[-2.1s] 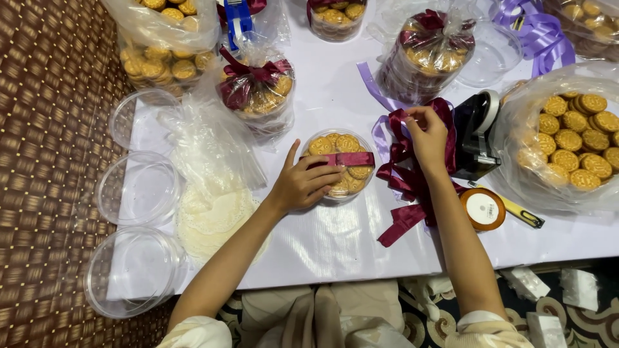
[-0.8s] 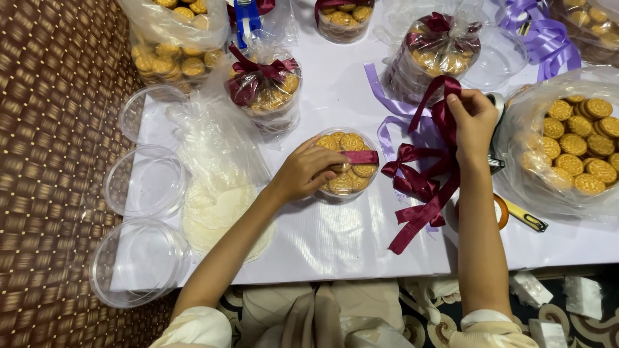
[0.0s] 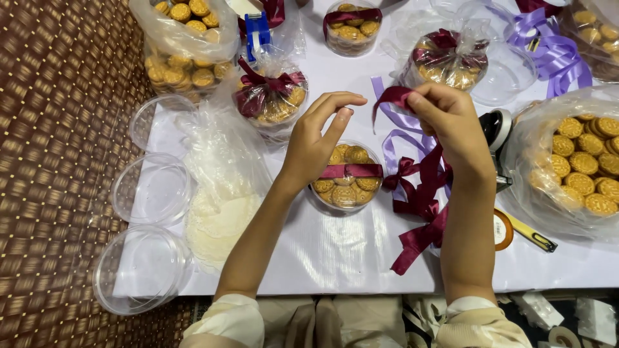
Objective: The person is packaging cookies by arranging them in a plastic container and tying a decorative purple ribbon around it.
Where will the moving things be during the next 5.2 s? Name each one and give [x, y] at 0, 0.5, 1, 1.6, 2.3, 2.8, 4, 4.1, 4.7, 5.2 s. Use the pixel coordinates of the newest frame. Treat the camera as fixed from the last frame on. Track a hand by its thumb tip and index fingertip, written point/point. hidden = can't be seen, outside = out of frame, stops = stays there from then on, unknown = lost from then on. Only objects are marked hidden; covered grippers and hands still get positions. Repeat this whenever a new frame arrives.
burgundy satin ribbon strip: [411, 101] [365, 150] [425, 101] [405, 107] [388, 108] [391, 115] [365, 132] [367, 133] [364, 138] [364, 137]
left hand: [347, 109]/[365, 102] [361, 133]/[366, 153] [352, 128]/[347, 137] [347, 122]/[341, 83] [360, 134]/[359, 92] [355, 125]/[350, 134] [355, 133]/[352, 88] [354, 137]/[352, 91] [349, 121]/[359, 94] [359, 134]/[359, 88]
right hand: [413, 96]/[408, 101] [370, 149]/[368, 158] [440, 87]/[439, 105] [431, 83]/[437, 54] [402, 103]/[383, 94] [403, 108]/[384, 99] [372, 132]/[356, 114] [368, 130]/[353, 121] [361, 128]/[354, 126] [357, 127]/[350, 123]

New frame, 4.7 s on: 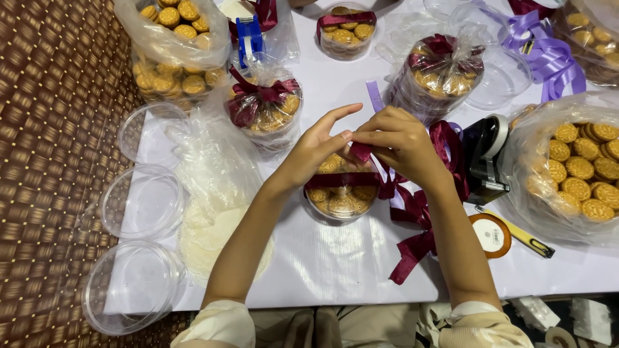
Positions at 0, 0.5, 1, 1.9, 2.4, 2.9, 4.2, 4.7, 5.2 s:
burgundy satin ribbon strip: [362, 152] [363, 152] [366, 147] [365, 147] [365, 144] [365, 143] [365, 141] [365, 141] [344, 152]
left hand: [346, 135]/[356, 106] [357, 149]/[356, 101] [360, 152]/[359, 101] [358, 158]/[357, 102] [358, 156]/[358, 102] [358, 154]/[361, 103] [353, 146]/[353, 96] [356, 151]/[358, 102] [347, 134]/[348, 89]
right hand: [358, 141]/[352, 139] [355, 140]/[348, 136] [361, 137]/[353, 131] [362, 137]/[354, 132] [365, 130]/[357, 127] [367, 128]/[358, 126] [363, 125]/[355, 123] [362, 125]/[355, 123] [340, 140]/[341, 147]

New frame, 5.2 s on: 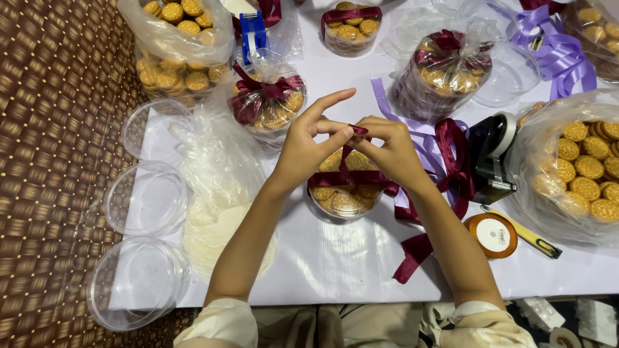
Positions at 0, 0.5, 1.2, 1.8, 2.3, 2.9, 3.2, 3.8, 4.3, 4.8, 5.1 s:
burgundy satin ribbon strip: [348, 150] [351, 139] [376, 142] [384, 143] [392, 138] [386, 154] [360, 137] [382, 141] [348, 132] [334, 136] [333, 137]
left hand: [352, 131]/[354, 85] [344, 125]/[339, 76] [360, 132]/[370, 96] [352, 126]/[374, 106] [327, 125]/[354, 99] [343, 140]/[349, 84] [347, 133]/[344, 78] [365, 153]/[369, 101] [331, 109]/[320, 69] [316, 97]/[301, 65] [332, 104]/[309, 71]
right hand: [344, 138]/[345, 145] [338, 149]/[335, 149] [381, 119]/[369, 145] [376, 123]/[367, 138] [414, 147]/[401, 144] [401, 143]/[398, 95] [357, 145]/[349, 139] [388, 107]/[372, 111] [342, 147]/[339, 153] [331, 160]/[337, 168] [332, 161]/[349, 172]

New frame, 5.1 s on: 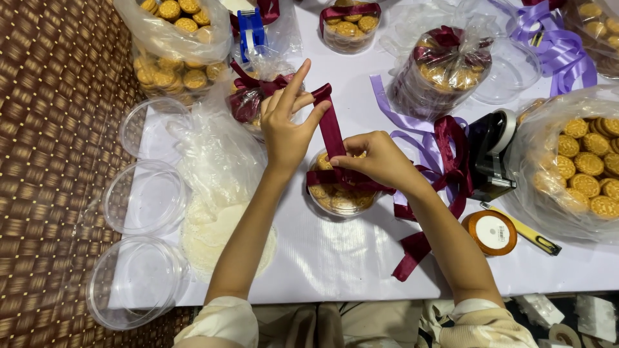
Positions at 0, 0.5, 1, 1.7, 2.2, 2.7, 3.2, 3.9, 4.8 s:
burgundy satin ribbon strip: [332, 135] [344, 135] [349, 135] [348, 137] [355, 140] [373, 143] [386, 127] [385, 107] [391, 133]
left hand: [330, 102]/[307, 69] [351, 122]/[323, 75] [353, 118]/[322, 71] [349, 114]/[324, 72] [355, 127]/[337, 77] [360, 133]/[351, 82] [368, 152]/[370, 96] [371, 178]/[376, 130] [377, 193]/[366, 96]
right hand: [330, 160]/[347, 170] [340, 156]/[356, 167] [351, 160]/[387, 160] [345, 170]/[381, 169] [360, 163]/[386, 174] [396, 156]/[394, 158] [421, 107]/[396, 100] [396, 108]/[394, 75] [409, 94]/[410, 104]

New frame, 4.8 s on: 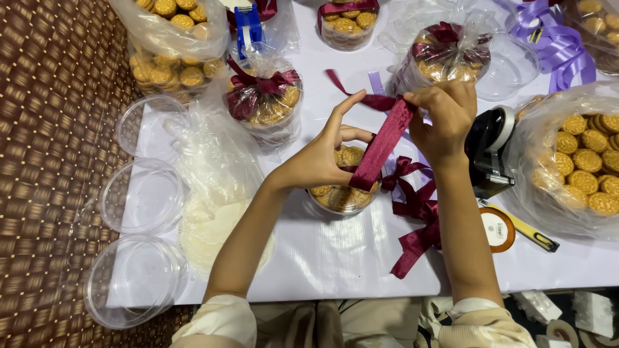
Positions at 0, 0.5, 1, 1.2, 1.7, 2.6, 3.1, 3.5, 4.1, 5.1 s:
burgundy satin ribbon strip: [389, 130] [380, 139] [367, 144] [367, 145] [346, 130] [341, 118] [351, 131] [353, 143] [353, 129] [339, 123]
left hand: [375, 191]/[363, 93] [373, 198]/[370, 94] [369, 185]/[382, 123] [367, 184]/[379, 125] [355, 163]/[349, 92] [337, 138]/[340, 86] [355, 142]/[354, 91] [354, 141]/[353, 92] [362, 134]/[363, 93] [357, 127]/[349, 78]
right hand: [407, 90]/[408, 101] [396, 91]/[398, 101] [385, 105]/[375, 100] [379, 111]/[371, 105] [355, 136]/[353, 133] [354, 150]/[358, 141] [349, 154]/[352, 153] [344, 133]/[353, 108] [345, 138]/[342, 124] [349, 140]/[333, 139]

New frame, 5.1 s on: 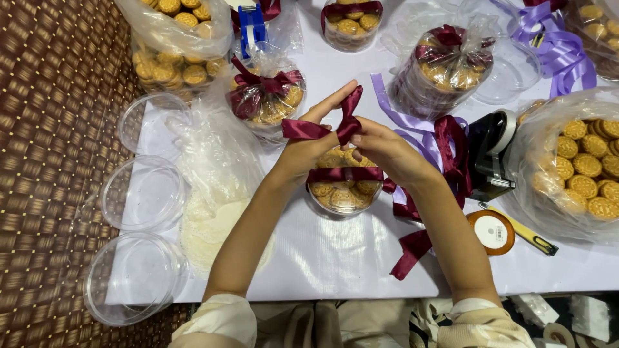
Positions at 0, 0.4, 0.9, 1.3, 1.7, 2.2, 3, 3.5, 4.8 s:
burgundy satin ribbon strip: [343, 124] [323, 111] [348, 126] [358, 131] [357, 126] [351, 118] [351, 123] [361, 125] [355, 122]
left hand: [361, 128]/[354, 79] [331, 110]/[316, 62] [352, 152]/[359, 88] [362, 151]/[365, 90] [360, 151]/[361, 91] [347, 140]/[349, 80] [362, 138]/[343, 74] [372, 161]/[363, 91] [367, 155]/[352, 102]
right hand: [353, 141]/[336, 139] [349, 144]/[347, 151] [377, 110]/[377, 97] [363, 119]/[378, 101] [372, 119]/[373, 100] [363, 128]/[370, 95] [361, 121]/[340, 118] [411, 110]/[405, 125] [351, 127]/[356, 98]

